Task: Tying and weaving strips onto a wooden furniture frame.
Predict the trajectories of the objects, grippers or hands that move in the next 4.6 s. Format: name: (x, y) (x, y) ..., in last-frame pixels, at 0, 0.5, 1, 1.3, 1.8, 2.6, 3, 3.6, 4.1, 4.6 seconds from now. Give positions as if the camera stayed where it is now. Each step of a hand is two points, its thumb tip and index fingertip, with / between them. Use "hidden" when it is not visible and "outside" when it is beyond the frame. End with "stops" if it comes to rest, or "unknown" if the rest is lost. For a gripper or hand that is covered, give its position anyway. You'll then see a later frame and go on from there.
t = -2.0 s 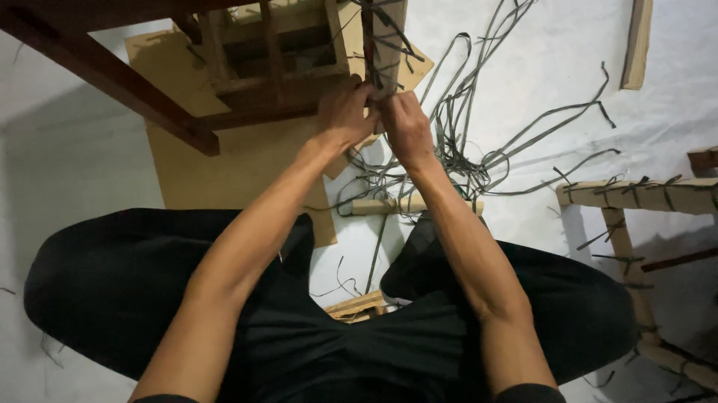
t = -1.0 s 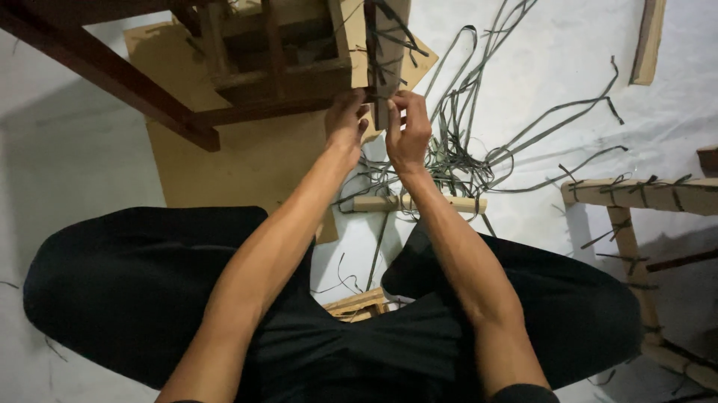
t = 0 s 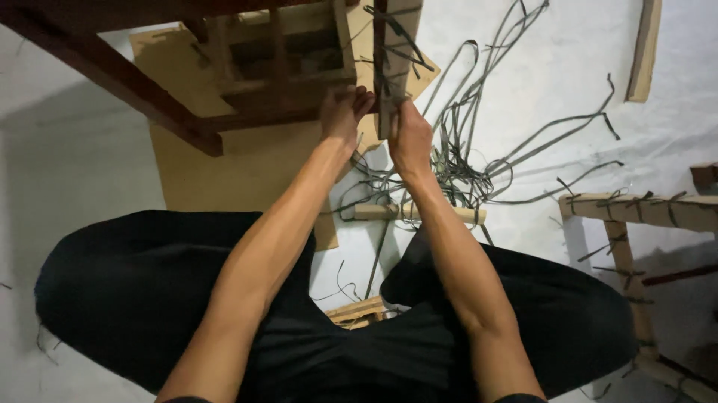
left hand: (354, 90)/(352, 88) (368, 88)/(366, 83) (380, 96)/(374, 98) (378, 97)/(382, 104) (377, 99)/(380, 101) (377, 100)/(372, 94) (383, 103)/(383, 98) (377, 99)/(376, 95) (351, 125)/(351, 116) (351, 142)/(351, 135)
right hand: (394, 109)/(397, 107) (395, 110)/(401, 107) (392, 104)/(390, 112) (380, 111)/(375, 113) (384, 108)/(382, 114) (394, 98)/(387, 108) (394, 102)/(388, 109) (413, 112)/(405, 113) (432, 169)/(433, 172) (417, 185)/(417, 179)

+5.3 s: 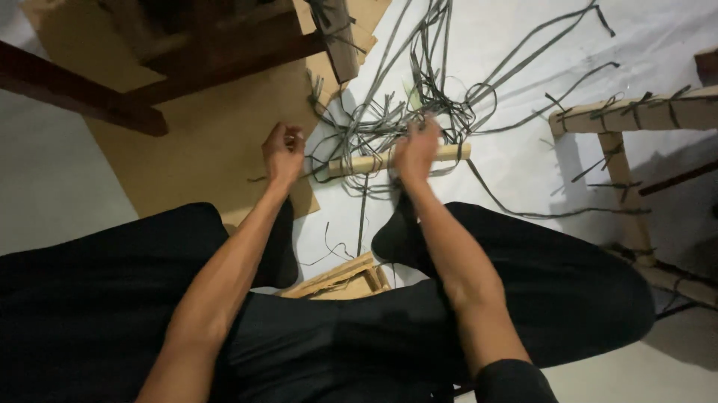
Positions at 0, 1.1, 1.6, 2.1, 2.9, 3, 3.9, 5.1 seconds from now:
dark tying strip: hidden (332, 127) (386, 99) (355, 51) (349, 69) (346, 71) (325, 97) (326, 90)
left hand: (299, 134)/(299, 129) (321, 129)/(331, 126) (324, 141)/(326, 134) (303, 77)/(290, 52) (306, 91)/(309, 92) (304, 95)/(309, 90) (311, 113)/(312, 109) (319, 93)/(324, 83)
right hand: (403, 139)/(411, 123) (342, 121)/(332, 123) (396, 75)/(388, 75) (351, 39)/(349, 32) (355, 68)/(361, 69) (357, 80)/(363, 82) (331, 109)/(334, 101) (329, 105)/(324, 99)

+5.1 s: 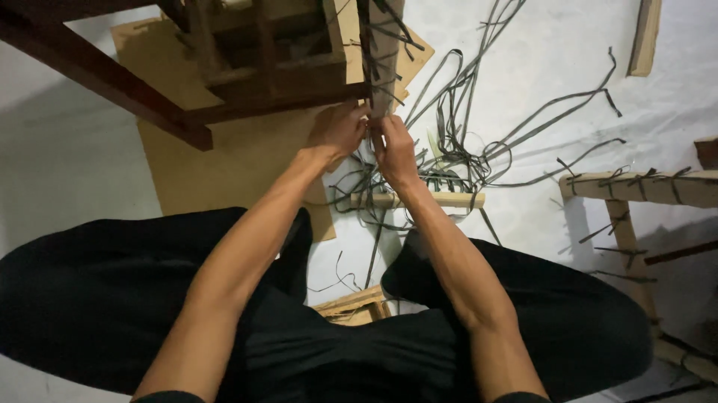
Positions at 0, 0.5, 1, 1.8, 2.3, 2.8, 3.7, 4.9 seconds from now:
dark tying strip: (372, 118) (375, 117) (391, 106) (384, 114) (377, 127) (379, 126) (389, 112) (383, 123)
left hand: (365, 119)/(369, 112) (368, 112)/(369, 120) (340, 107)/(340, 98) (361, 113)/(361, 112) (373, 115)/(377, 125) (370, 121)/(368, 119) (361, 114)/(358, 116) (364, 142)/(362, 137)
right hand: (374, 129)/(371, 123) (378, 124)/(378, 120) (415, 105)/(414, 109) (392, 114)/(392, 117) (377, 133)/(373, 134) (384, 128)/(380, 127) (413, 118)/(403, 123) (400, 118)/(394, 106)

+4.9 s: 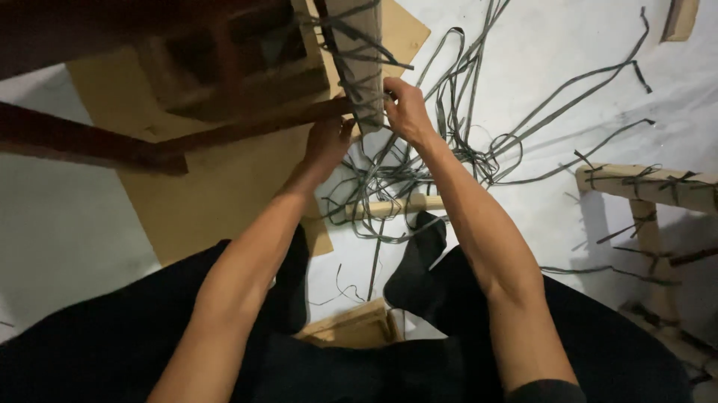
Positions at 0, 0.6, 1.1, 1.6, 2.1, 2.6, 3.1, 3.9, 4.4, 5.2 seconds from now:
dark tying strip: (379, 121) (375, 123) (352, 139) (355, 140) (357, 137) (357, 139) (357, 138) (363, 133) stops
left hand: (351, 129)/(349, 122) (336, 138)/(335, 138) (344, 151)/(342, 151) (352, 149)/(349, 146) (350, 147)/(363, 133) (354, 138)/(347, 127) (352, 133)/(356, 139) (338, 117)/(341, 112) (354, 128)/(349, 127) (356, 131)/(358, 135)
right hand: (388, 99)/(380, 86) (390, 143)/(390, 137) (365, 150)/(365, 142) (359, 153)/(353, 142) (361, 152)/(362, 145) (358, 150)/(359, 144) (366, 150)/(367, 142) (372, 140)/(376, 138) (374, 138)/(372, 140) (367, 137)/(362, 142)

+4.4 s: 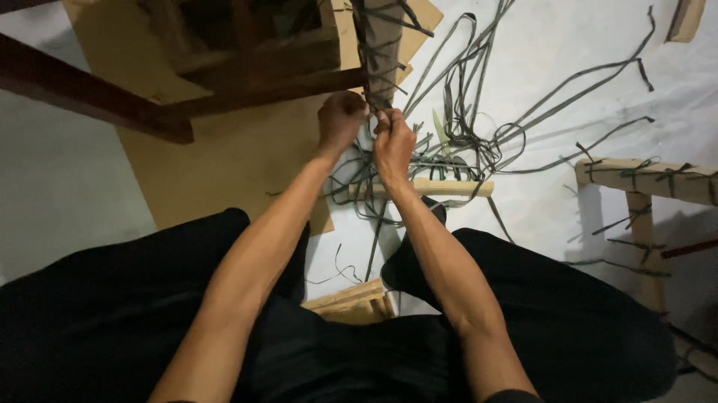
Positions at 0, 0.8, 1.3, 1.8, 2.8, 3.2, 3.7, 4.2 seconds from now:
dark tying strip: hidden hidden hidden hidden (390, 156) (402, 162) (361, 197) (369, 163)
left hand: (362, 104)/(358, 103) (364, 107)/(366, 112) (364, 110)/(362, 104) (360, 107)/(360, 105) (352, 174)/(350, 156) (389, 177)/(392, 171) (355, 202)/(357, 190) (372, 147)/(372, 154)
right hand: (384, 113)/(381, 116) (375, 115)/(370, 119) (380, 108)/(374, 113) (382, 107)/(374, 115) (401, 154)/(400, 155) (417, 143)/(410, 154) (471, 121)/(449, 128) (372, 163)/(375, 171)

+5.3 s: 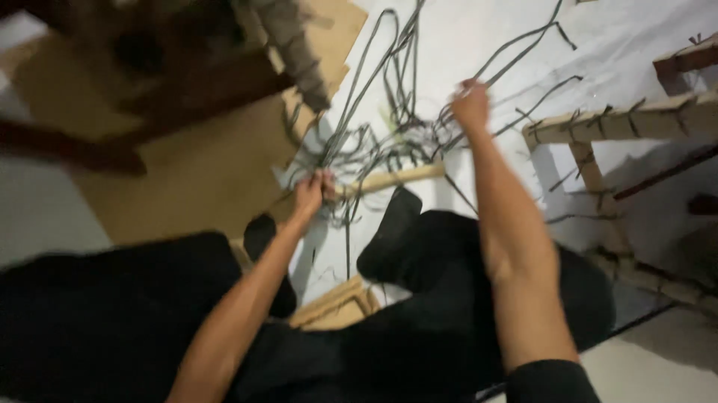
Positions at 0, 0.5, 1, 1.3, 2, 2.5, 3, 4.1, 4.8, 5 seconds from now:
long folded cardboard strip: (584, 19) (584, 19) outside outside outside (411, 152) (254, 303) (106, 343) hidden hidden
dark tying strip: (326, 186) (330, 216) (326, 215) (312, 232) (318, 243) hidden hidden hidden hidden hidden
left hand: (318, 170)/(331, 177) (325, 203)/(329, 218) (323, 206)/(329, 218) (306, 233)/(313, 243) (311, 243)/(321, 251) (325, 286)/(302, 257) (240, 295)/(249, 285) (125, 319)/(136, 326) (125, 288)/(124, 285) (115, 295)/(113, 291)
right hand: (456, 93)/(463, 84) (565, 18)/(578, 5) (555, 18)/(561, 11) (565, 22)/(575, 12) outside (490, 113)/(491, 100) (348, 258)/(354, 259) (306, 268)/(303, 259) (360, 204)/(360, 195) (366, 206)/(367, 197)

